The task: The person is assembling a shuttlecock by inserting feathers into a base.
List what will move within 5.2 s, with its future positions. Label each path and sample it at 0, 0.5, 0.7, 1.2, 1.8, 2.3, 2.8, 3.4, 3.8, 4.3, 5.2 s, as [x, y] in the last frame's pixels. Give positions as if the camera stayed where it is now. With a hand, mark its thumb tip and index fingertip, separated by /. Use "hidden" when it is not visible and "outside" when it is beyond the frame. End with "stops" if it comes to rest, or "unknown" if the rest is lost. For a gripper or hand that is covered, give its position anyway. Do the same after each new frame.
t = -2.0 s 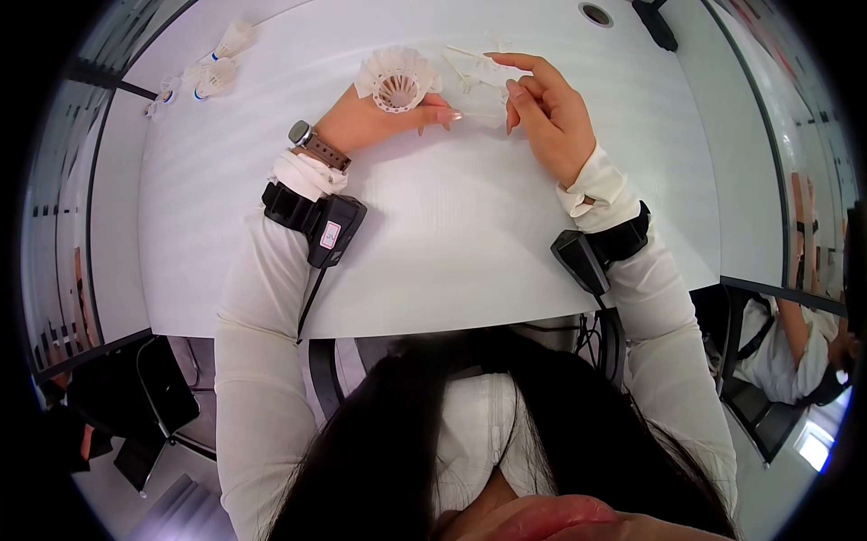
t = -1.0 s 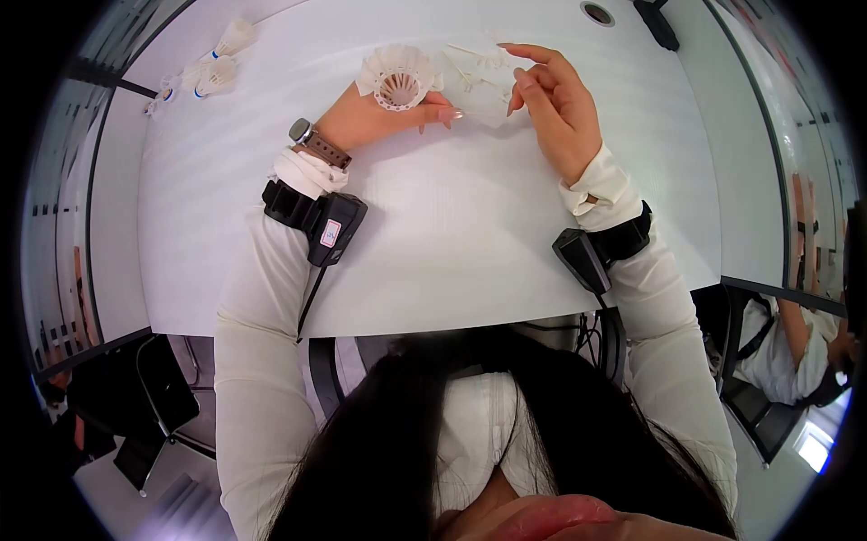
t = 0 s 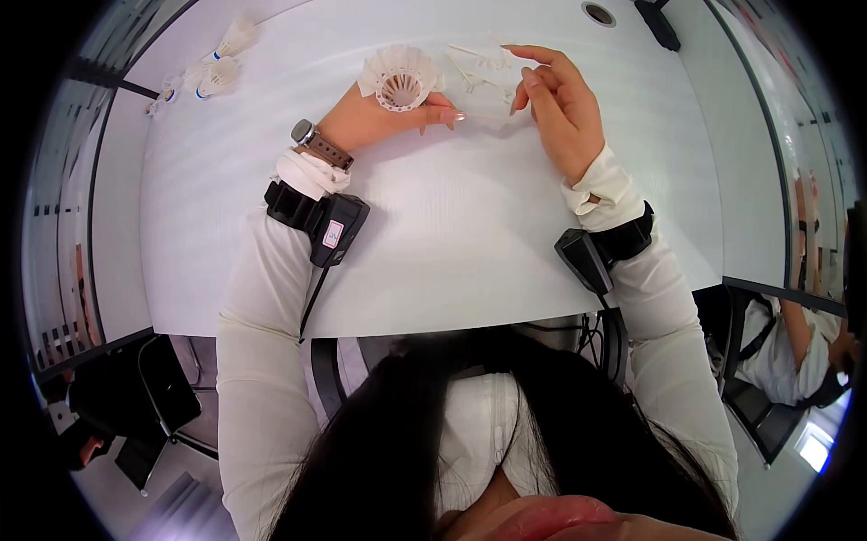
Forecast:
right hand: [531, 79]/[512, 54] [531, 80]/[509, 56] [532, 79]/[509, 58] [528, 80]/[508, 58] [525, 79]/[506, 59] [524, 79]/[509, 58] [527, 78]/[512, 61] [511, 86]/[508, 62] [502, 100]/[496, 66] [509, 93]/[499, 62] [511, 92]/[504, 54]

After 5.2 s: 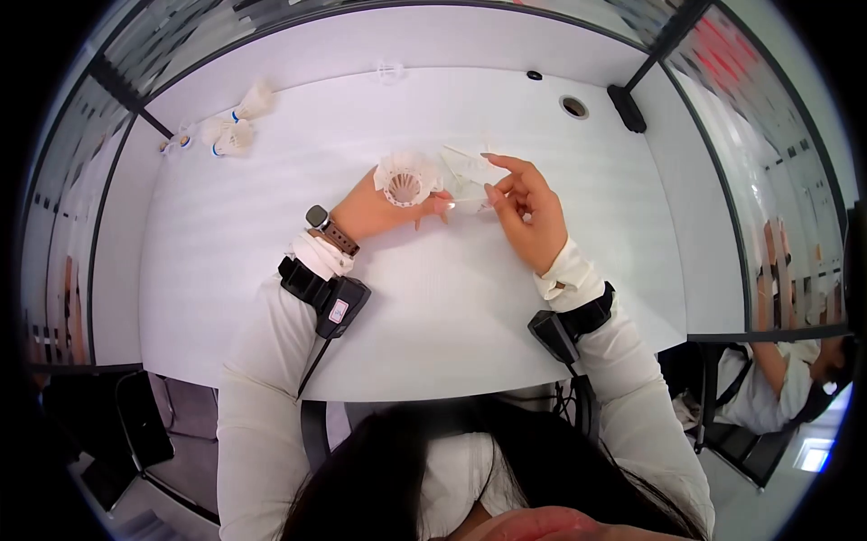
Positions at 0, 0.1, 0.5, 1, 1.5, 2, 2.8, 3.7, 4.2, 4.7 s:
right hand: [494, 195]/[490, 161] [494, 195]/[490, 161] [494, 194]/[493, 160] [501, 188]/[500, 157] [507, 183]/[502, 156] [497, 184]/[492, 181] [487, 188]/[487, 198] [483, 193]/[485, 202] [484, 190]/[487, 204] [501, 182]/[505, 197]

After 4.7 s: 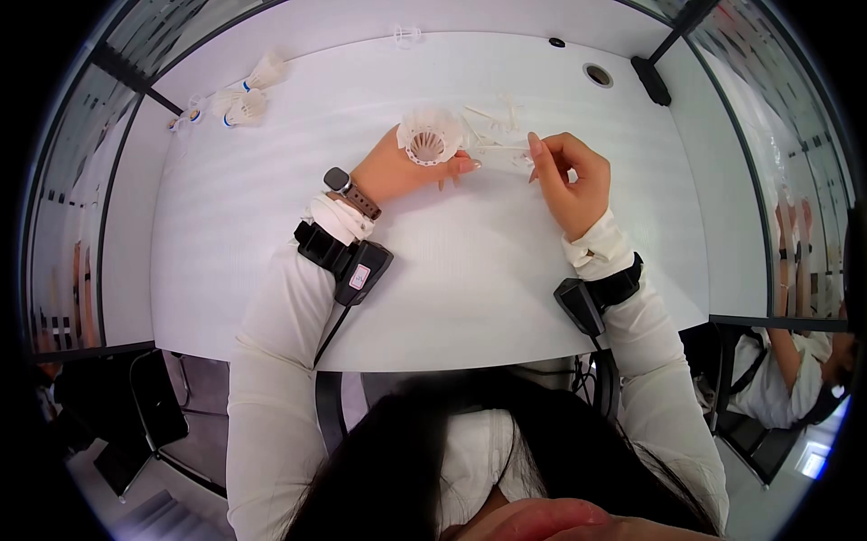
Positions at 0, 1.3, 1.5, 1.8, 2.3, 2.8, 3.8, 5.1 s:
partly assembled white shuttlecock: [429, 138] [459, 145] [460, 147] [462, 153] [463, 158] stops
white feather: [509, 147] [507, 160] [508, 162] [502, 165] [491, 164] [485, 168] stops
left hand: [472, 168]/[460, 152] [468, 183]/[473, 151] [467, 184]/[468, 155] stops
right hand: [531, 144]/[534, 160] [521, 165]/[534, 173] [521, 166]/[535, 177] [516, 174]/[531, 184] [503, 177]/[514, 184] [495, 178]/[504, 183] [492, 172]/[497, 183] [485, 171]/[486, 182]

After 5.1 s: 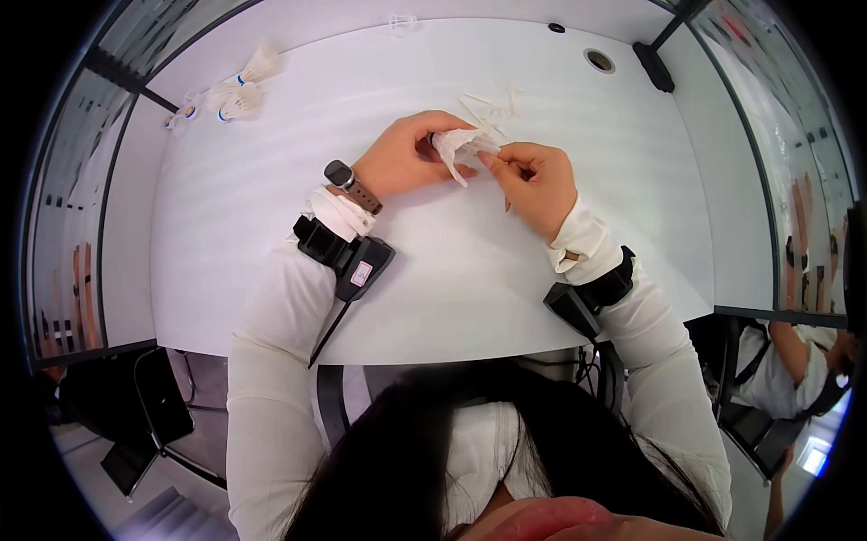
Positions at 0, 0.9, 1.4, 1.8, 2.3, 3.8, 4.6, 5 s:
partly assembled white shuttlecock: [461, 150] [441, 103] [446, 103] [447, 103] [446, 103] [440, 114] [444, 122] [447, 123]
left hand: [462, 176]/[476, 135] [458, 118]/[457, 119] [461, 124]/[461, 119] [463, 129]/[461, 119] [462, 126]/[462, 118] [466, 138]/[458, 143] [475, 154]/[462, 146] [478, 156]/[464, 149]
right hand: [486, 159]/[487, 171] [496, 172]/[502, 143] [495, 175]/[495, 124] [497, 171]/[497, 136] [497, 173]/[501, 138] [499, 160]/[496, 144] [498, 158]/[499, 173] [502, 150]/[502, 169]

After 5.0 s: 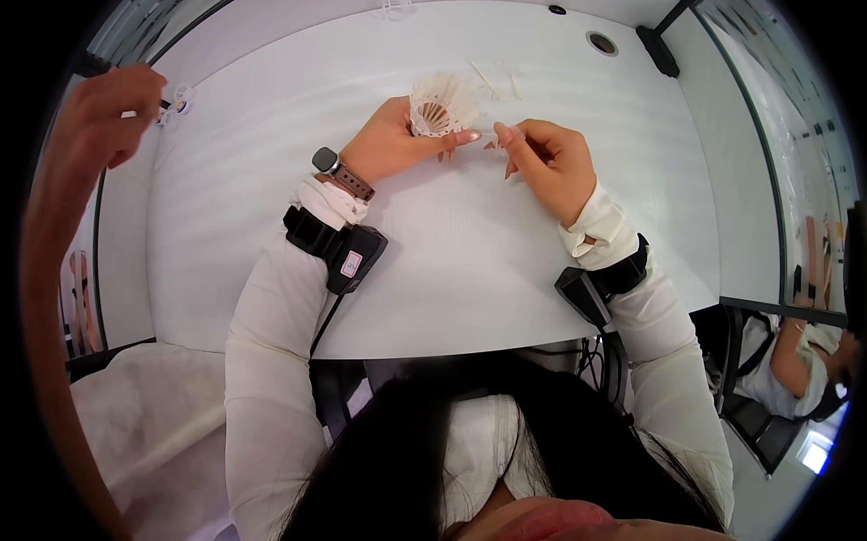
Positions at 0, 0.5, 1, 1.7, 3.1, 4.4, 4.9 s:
partly assembled white shuttlecock: [442, 105] [428, 103] [417, 87] [426, 106] [638, 172] [650, 216] [651, 201]
white feather: [497, 134] [500, 125] [501, 118] [488, 121] [671, 174] [695, 213] [689, 208]
left hand: [475, 140]/[460, 132] [461, 135]/[457, 124] [415, 122]/[431, 101] [425, 139]/[438, 96] [652, 206]/[638, 177] [590, 241]/[609, 223] [640, 233]/[643, 174]
right hand: [501, 133]/[501, 153] [510, 129]/[517, 148] [508, 132]/[516, 145] [493, 135]/[507, 149] [687, 154]/[695, 186] [693, 247]/[695, 204] [692, 209]/[695, 192]

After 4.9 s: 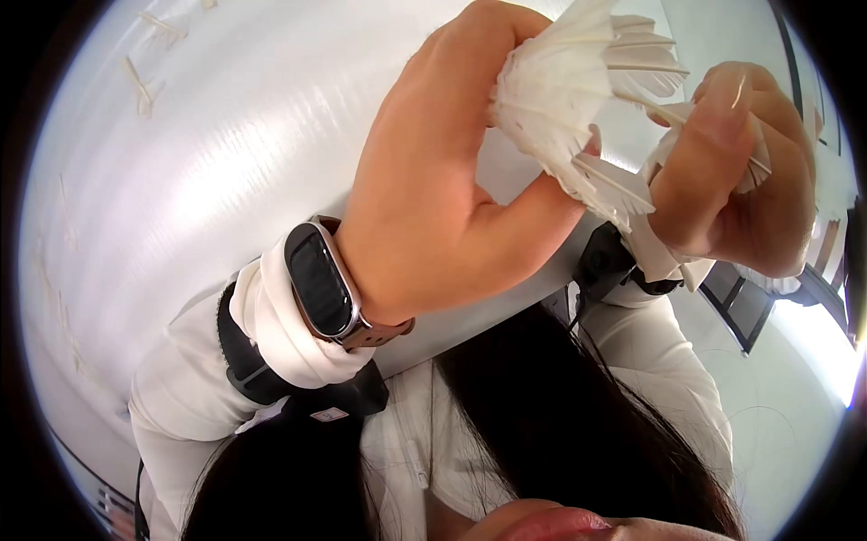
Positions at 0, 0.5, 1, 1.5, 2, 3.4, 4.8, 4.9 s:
partly assembled white shuttlecock: [576, 105] [567, 100] [573, 95] [586, 100] [583, 98] [576, 92] [566, 75] [563, 73]
white feather: [684, 124] [683, 125] [685, 129] [687, 133] [684, 129] [665, 74] [636, 48] [635, 49]
left hand: [554, 179]/[543, 35] [543, 177]/[540, 78] [558, 176]/[558, 49] [551, 175]/[545, 63] [541, 174]/[541, 68] [496, 163]/[533, 128] [491, 155]/[519, 112] [510, 158]/[535, 110]
right hand: [689, 122]/[707, 94] [695, 125]/[706, 118] [667, 150]/[716, 144] [663, 176]/[705, 146] [660, 169]/[705, 142] [726, 97]/[706, 54] [693, 75]/[695, 32] [707, 71]/[701, 28]

